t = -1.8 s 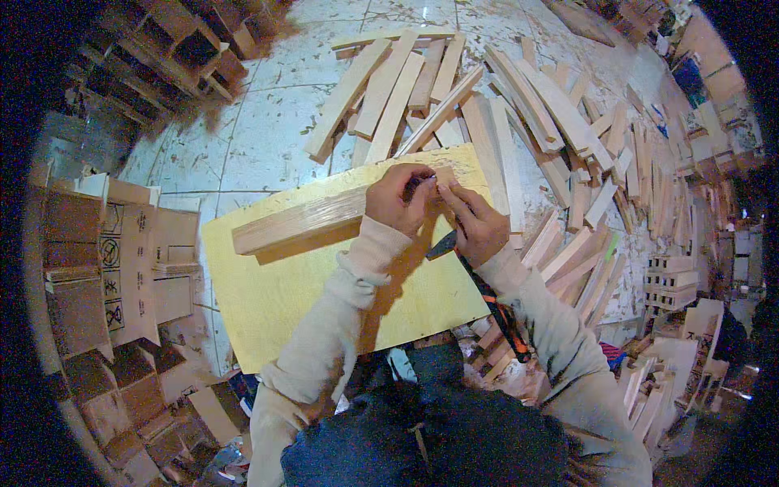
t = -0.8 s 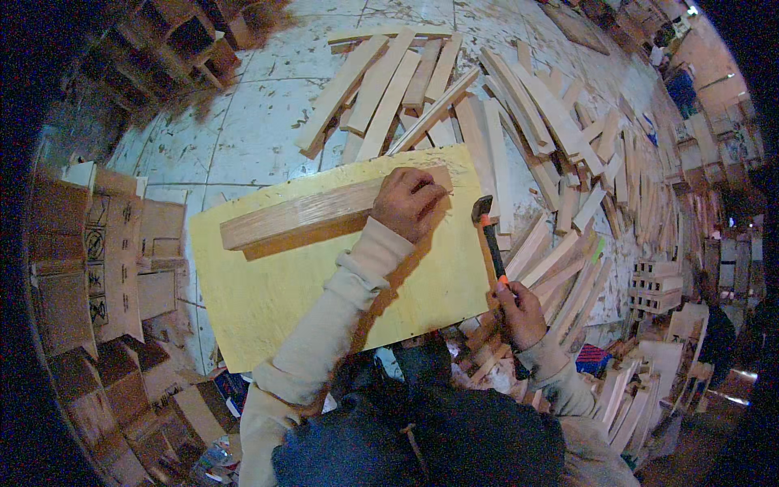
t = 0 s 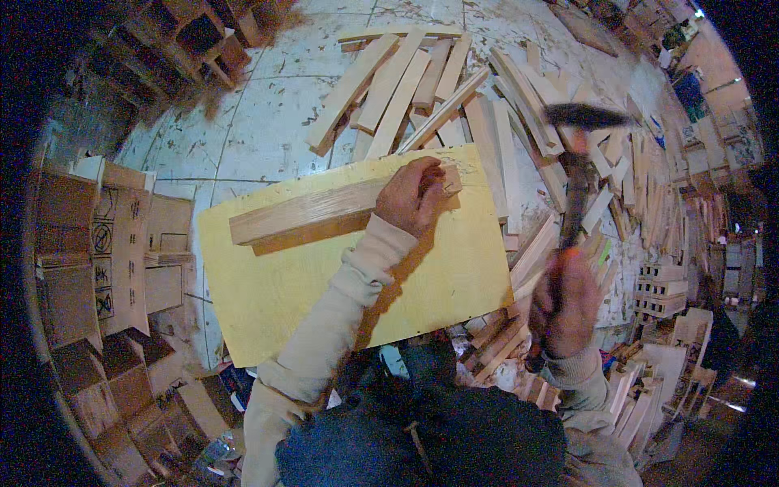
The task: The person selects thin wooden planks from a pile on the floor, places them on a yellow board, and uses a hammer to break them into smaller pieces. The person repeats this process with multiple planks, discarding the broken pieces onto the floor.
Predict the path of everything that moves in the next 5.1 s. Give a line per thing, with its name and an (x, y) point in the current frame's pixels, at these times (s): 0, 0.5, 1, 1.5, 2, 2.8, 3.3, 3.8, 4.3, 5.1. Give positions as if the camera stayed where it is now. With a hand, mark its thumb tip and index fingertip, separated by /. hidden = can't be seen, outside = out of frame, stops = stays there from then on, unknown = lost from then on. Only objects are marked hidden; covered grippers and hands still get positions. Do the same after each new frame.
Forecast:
hammer with black and orange handle: (575, 201) (636, 309) (609, 310) (475, 290) (435, 265) (438, 266) (438, 266) (437, 260) (439, 255) (404, 251)
thick block of stacked wooden planks: (341, 203) (343, 205) (344, 202) (345, 200) (424, 187) stops
left hand: (438, 186)/(432, 165) (412, 172)/(417, 144) (413, 172)/(419, 144) (261, 223)/(226, 220) (202, 365)/(190, 360) (235, 403)/(230, 395) (236, 400)/(232, 392) (238, 399)/(233, 392) (211, 370)/(203, 364) (341, 220)/(336, 200)
right hand: (582, 266)/(556, 280) (636, 311)/(587, 309) (508, 274)/(490, 276) (474, 317)/(477, 321) (440, 316)/(439, 298) (444, 304)/(452, 313) (446, 300)/(452, 313) (447, 296)/(451, 313) (446, 291)/(451, 305) (425, 297)/(435, 302)

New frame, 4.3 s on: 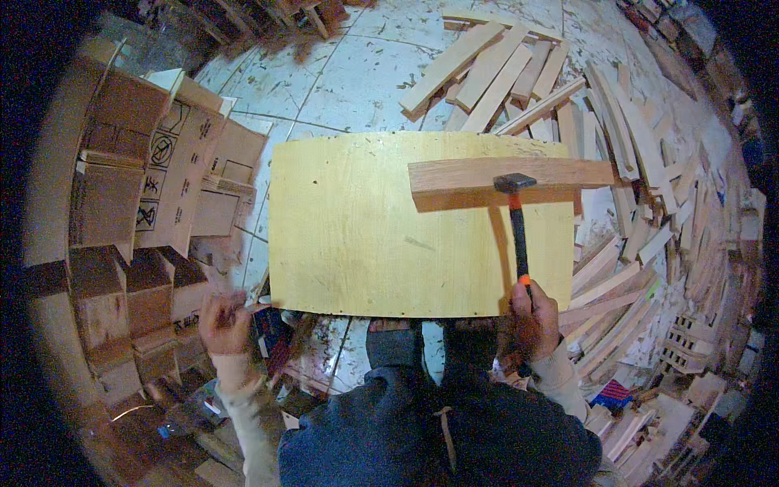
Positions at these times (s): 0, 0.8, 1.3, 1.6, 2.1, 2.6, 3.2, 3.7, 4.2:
hammer with black and orange handle: (520, 243) (501, 231) (524, 229) (548, 240) (697, 355) (624, 338) (540, 256) (526, 302) (526, 302)
thick block of stacked wooden planks: (514, 174) (517, 172) (515, 170) (538, 168) (546, 169) (550, 169) (553, 169) (584, 259) (684, 430)
left hand: (246, 307)/(240, 299) (432, 185)/(434, 164) (426, 191)/(417, 151) (447, 197)/(447, 158) (463, 196)/(463, 159) (467, 196)/(464, 159) (471, 195)/(465, 159) (506, 228)/(514, 183) (595, 403)/(629, 372)
right hand: (514, 282)/(512, 298) (503, 280)/(506, 289) (520, 273)/(520, 289) (541, 283)/(533, 300) (675, 337)/(621, 335) (591, 311)/(566, 316) (524, 292)/(530, 297) (562, 288)/(597, 268) (662, 450)/(689, 441)

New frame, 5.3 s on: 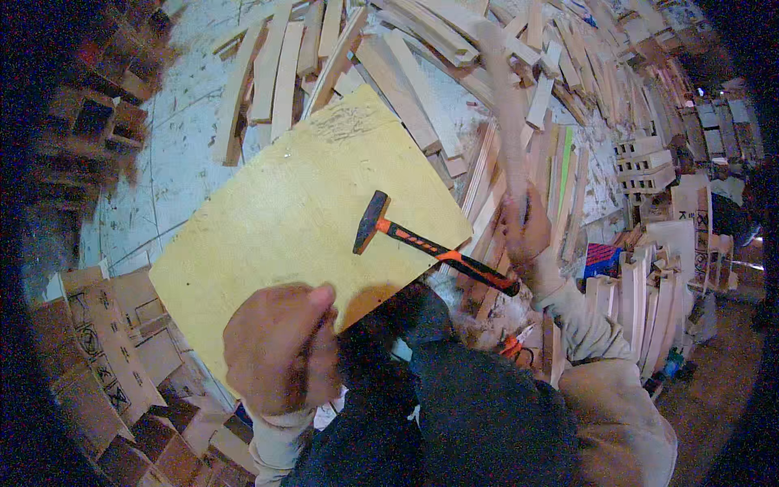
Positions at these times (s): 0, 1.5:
thin wooden plank: (509, 122) (228, 199)
left hand: (324, 318)/(324, 298) (133, 266)/(148, 251)
right hand: (503, 204)/(510, 195) (359, 157)/(337, 134)

